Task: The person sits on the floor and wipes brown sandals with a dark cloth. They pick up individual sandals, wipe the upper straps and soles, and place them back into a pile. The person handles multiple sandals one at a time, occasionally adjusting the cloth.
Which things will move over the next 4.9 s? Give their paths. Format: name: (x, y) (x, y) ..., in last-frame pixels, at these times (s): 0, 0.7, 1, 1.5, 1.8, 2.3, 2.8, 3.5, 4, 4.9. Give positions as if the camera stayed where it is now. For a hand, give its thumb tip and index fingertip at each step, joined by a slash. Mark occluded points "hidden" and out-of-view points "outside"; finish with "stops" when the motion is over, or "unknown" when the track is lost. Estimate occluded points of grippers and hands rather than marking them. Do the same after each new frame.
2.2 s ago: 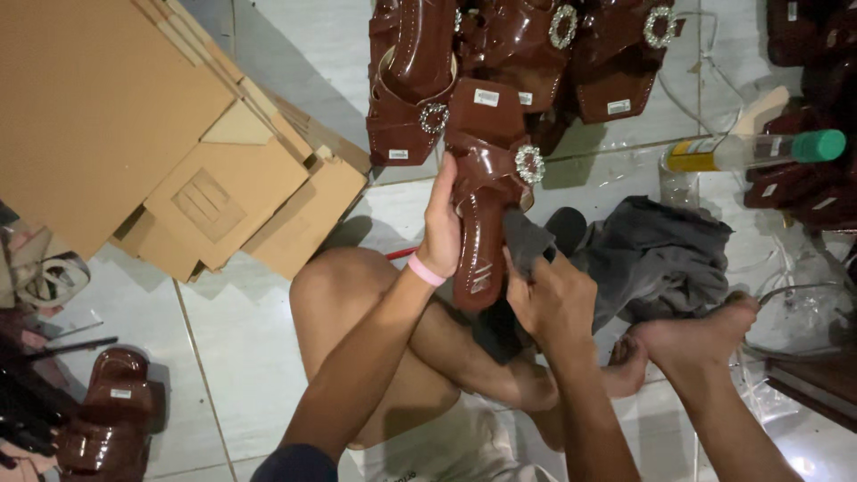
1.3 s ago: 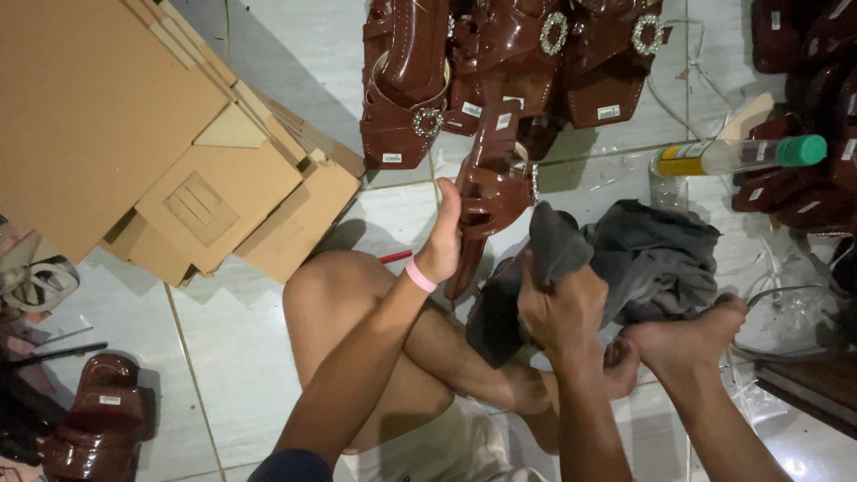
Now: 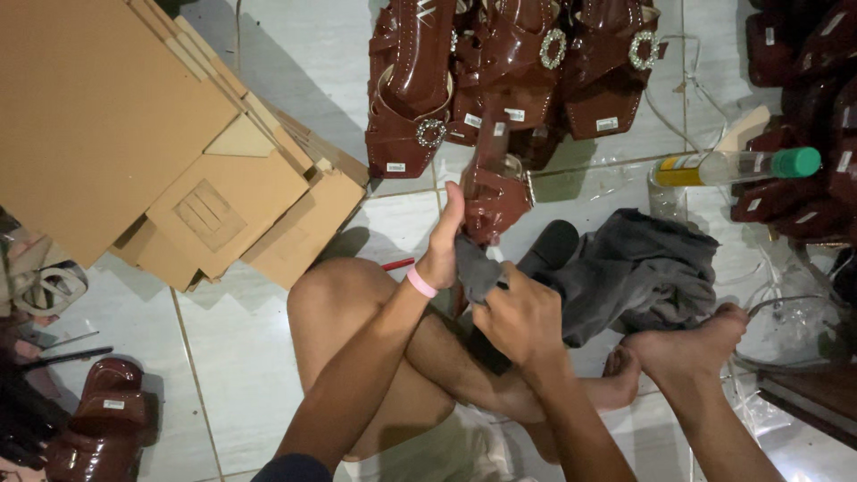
brown sandal with rhinestone buckle: (490, 198) (502, 213) (492, 227) (489, 233) (487, 234) (485, 234) (485, 240) (492, 239) (467, 231) (475, 224)
dark gray cloth: (623, 274) (635, 278) (652, 274) (640, 272) (643, 274) (643, 275) (645, 272) (646, 267) (630, 273) (629, 274)
left hand: (445, 184)/(492, 179) (458, 188)/(493, 199) (445, 170)/(517, 194) (450, 166)/(521, 198) (452, 166)/(522, 194) (452, 168)/(521, 205) (451, 184)/(508, 201) (466, 185)/(518, 208) (432, 165)/(484, 179) (431, 157)/(490, 163)
right hand: (479, 301)/(490, 291) (489, 293)/(489, 278) (596, 262)/(596, 255) (522, 284)/(524, 278) (537, 287)/(545, 289) (537, 283)/(544, 277) (530, 282)/(544, 272) (611, 259)/(612, 246) (716, 278)/(670, 260) (723, 294)/(669, 264)

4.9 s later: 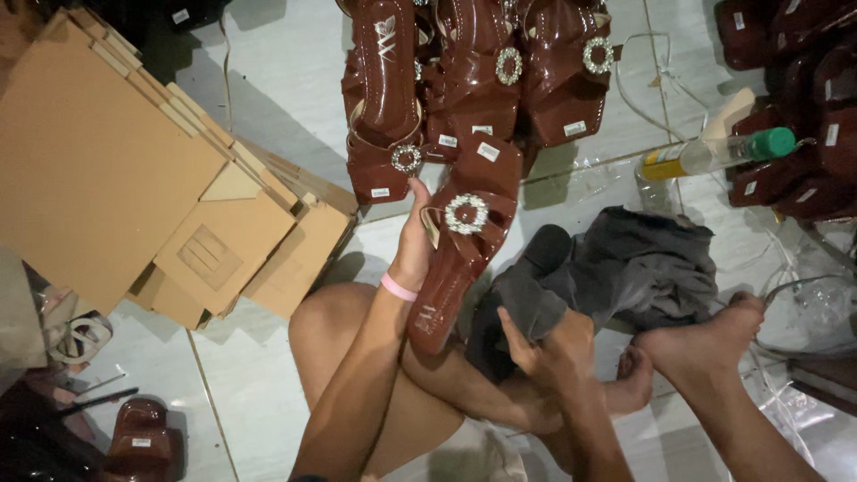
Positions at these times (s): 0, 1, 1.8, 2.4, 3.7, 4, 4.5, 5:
brown sandal with rhinestone buckle: (463, 238) (473, 247) (471, 249) (470, 251) (493, 239) (457, 243) stops
brown sandal with rhinestone buckle: (506, 308) (506, 308) (506, 308) (506, 308) (506, 308) (506, 308) (583, 322) (508, 240)
dark gray cloth: (629, 272) (629, 271) (630, 272) (629, 272) (649, 284) (649, 269) (637, 257) (626, 269)
clear bottle with green cap: (714, 154) (714, 154) (714, 154) (714, 154) (714, 154) (714, 154) (708, 158) (724, 219)
left hand: (413, 179)/(472, 178) (421, 187)/(477, 190) (430, 189)/(486, 197) (428, 189)/(484, 197) (473, 249)/(460, 206) (482, 269)/(531, 255) (538, 330)/(570, 312) (480, 204)/(483, 184)
right hand: (728, 283)/(670, 257) (728, 281)/(672, 254) (725, 284)/(672, 257) (729, 277)/(670, 255) (771, 230)/(791, 216) (720, 176)/(781, 157) (715, 143)/(726, 170) (805, 231)/(773, 242)

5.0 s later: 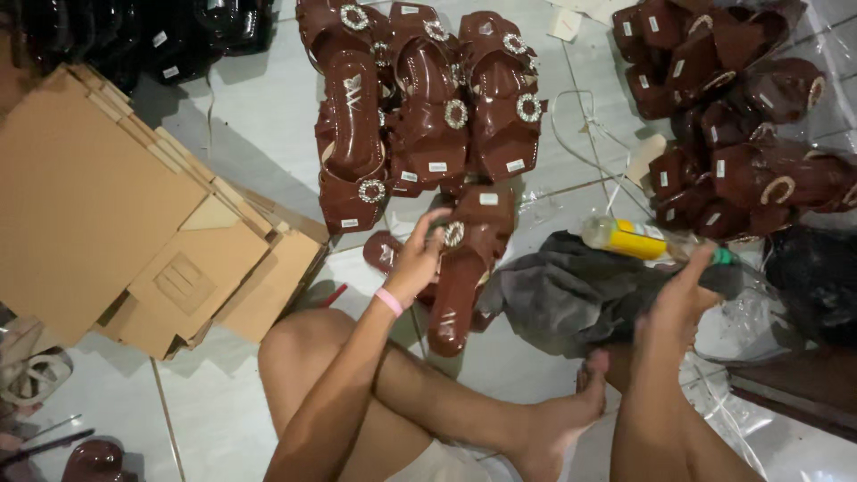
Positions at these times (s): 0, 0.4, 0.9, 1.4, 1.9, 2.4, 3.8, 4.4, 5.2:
brown sandal with rhinestone buckle: (466, 265) (464, 281) (462, 289) (457, 291) (458, 302) (465, 293) (464, 302) (463, 303) (443, 302)
clear bottle with green cap: (649, 242) (720, 278) (598, 235) (596, 220) stops
left hand: (442, 235)/(444, 218) (445, 241)/(449, 244) (441, 229)/(455, 232) (451, 241)/(462, 246) (450, 256)/(449, 241) (451, 255)/(453, 243) (447, 233)/(466, 244) (448, 232)/(469, 247) (460, 256)/(472, 226)
right hand: (712, 249)/(693, 262) (686, 261)/(681, 275) (607, 233)/(627, 231) (626, 251)/(641, 245) (469, 368)/(490, 373) (438, 336)/(461, 347) (480, 385)/(495, 381) (500, 345)/(511, 345) (490, 324)/(502, 318)

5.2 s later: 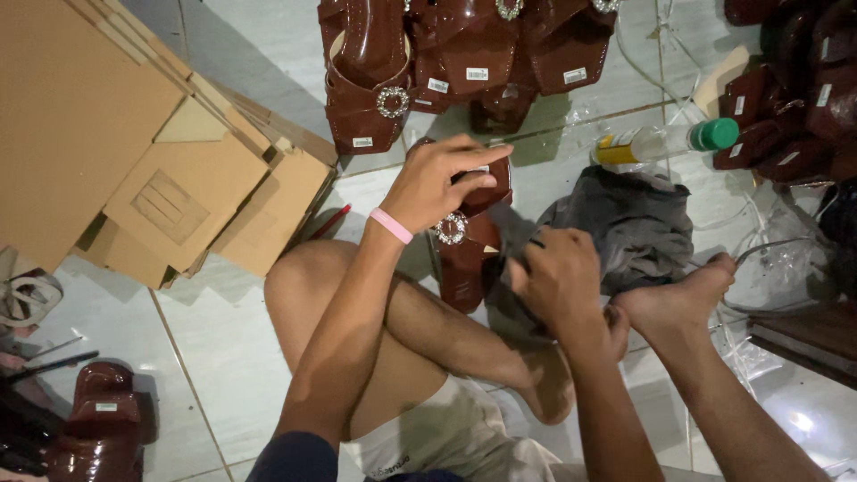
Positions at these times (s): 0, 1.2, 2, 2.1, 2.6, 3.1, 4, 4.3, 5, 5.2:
brown sandal with rhinestone buckle: (469, 234) (465, 235) (468, 233) (467, 235) (463, 235) (452, 236) (437, 236) (464, 243) (440, 262) (437, 262)
dark gray cloth: (613, 234) (611, 236) (617, 239) (615, 237) (611, 241) (613, 243) (609, 243) (611, 244) (598, 243) (598, 243)
left hand: (492, 182)/(511, 145) (484, 182)/(499, 153) (480, 185)/(493, 155) (486, 182)/(501, 150) (470, 187)/(485, 164) (466, 192)/(454, 178) (449, 172)/(447, 172) (476, 183)/(480, 168) (420, 208)/(412, 198) (412, 214)/(403, 201)
right hand: (515, 259)/(528, 253) (498, 282)/(506, 279) (498, 280)/(504, 278) (491, 283)/(502, 281) (501, 283)/(512, 281) (479, 277)/(485, 267) (457, 301)/(466, 288) (487, 261)/(497, 257) (474, 341)/(483, 326) (478, 324)/(480, 304)

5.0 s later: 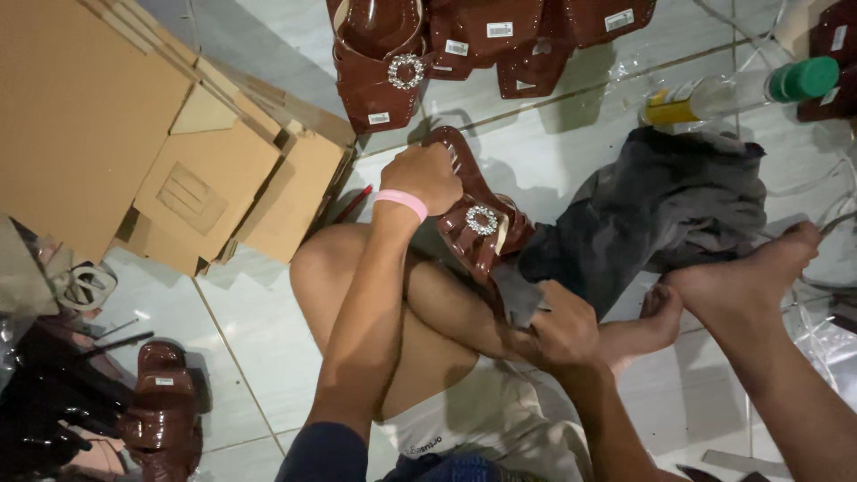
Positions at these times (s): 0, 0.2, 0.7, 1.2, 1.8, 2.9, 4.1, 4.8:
brown sandal with rhinestone buckle: (471, 185) (471, 185) (471, 185) (471, 185) (471, 185) (471, 185) (337, 382) hidden
brown sandal with rhinestone buckle: (471, 238) (468, 240) (465, 244) (465, 245) (466, 247) (455, 227) (321, 418) hidden
dark gray cloth: (649, 214) (650, 214) (653, 218) (651, 212) (654, 217) (674, 217) hidden outside
left hand: (449, 181)/(439, 171) (440, 188)/(431, 175) (445, 193)/(435, 180) (451, 199)/(439, 184) (470, 185)/(465, 178) (425, 66)/(420, 52) (329, 391)/(314, 372) (593, 97)/outside
right hand: (508, 322)/(517, 307) (511, 305)/(513, 284) (497, 323)/(509, 306) (488, 309)/(494, 295) (474, 288)/(489, 271) (505, 273)/(550, 232) unknown

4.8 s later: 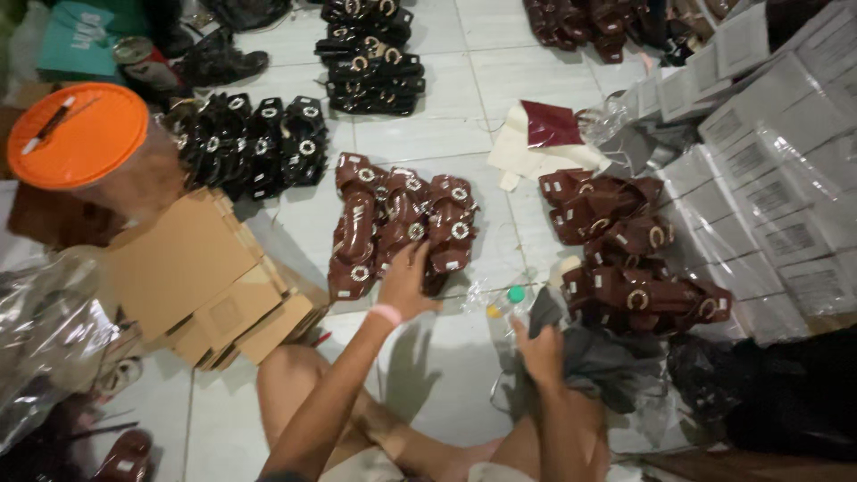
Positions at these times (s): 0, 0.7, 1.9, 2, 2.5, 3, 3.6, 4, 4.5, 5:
dark gray cloth: (603, 361) (588, 360) (578, 364) (582, 365) (577, 366) (579, 367) (562, 366) (567, 365) (547, 386) (499, 397)
clear bottle with green cap: (505, 303) (505, 303) (498, 316) (500, 317) (542, 332) (520, 346) (462, 355) stops
brown sandal with rhinestone buckle: (451, 202) (460, 141) (421, 391) (421, 390) (392, 389) (231, 348) outside (424, 477) (429, 469) (424, 448)
brown sandal with rhinestone buckle: (451, 237) (465, 187) (418, 440) (416, 442) (398, 440) (374, 372) stops
left hand: (439, 304)/(422, 241) (467, 203)/(474, 158) (444, 396)/(400, 365) (438, 395)/(409, 365) (383, 398)/(377, 363) (216, 355)/(210, 341) (367, 477)/(412, 427) outside/(424, 420) outside/(436, 421) (424, 477)/(418, 410)
right hand: (512, 313)/(532, 316) (516, 342)/(531, 344) (494, 296)/(515, 304) (503, 296)/(519, 317) (586, 332)/(564, 330) (559, 322)/(582, 325) (478, 342)/(490, 339) (499, 366)/(508, 359) (523, 452)/(534, 438) outside/(475, 467)

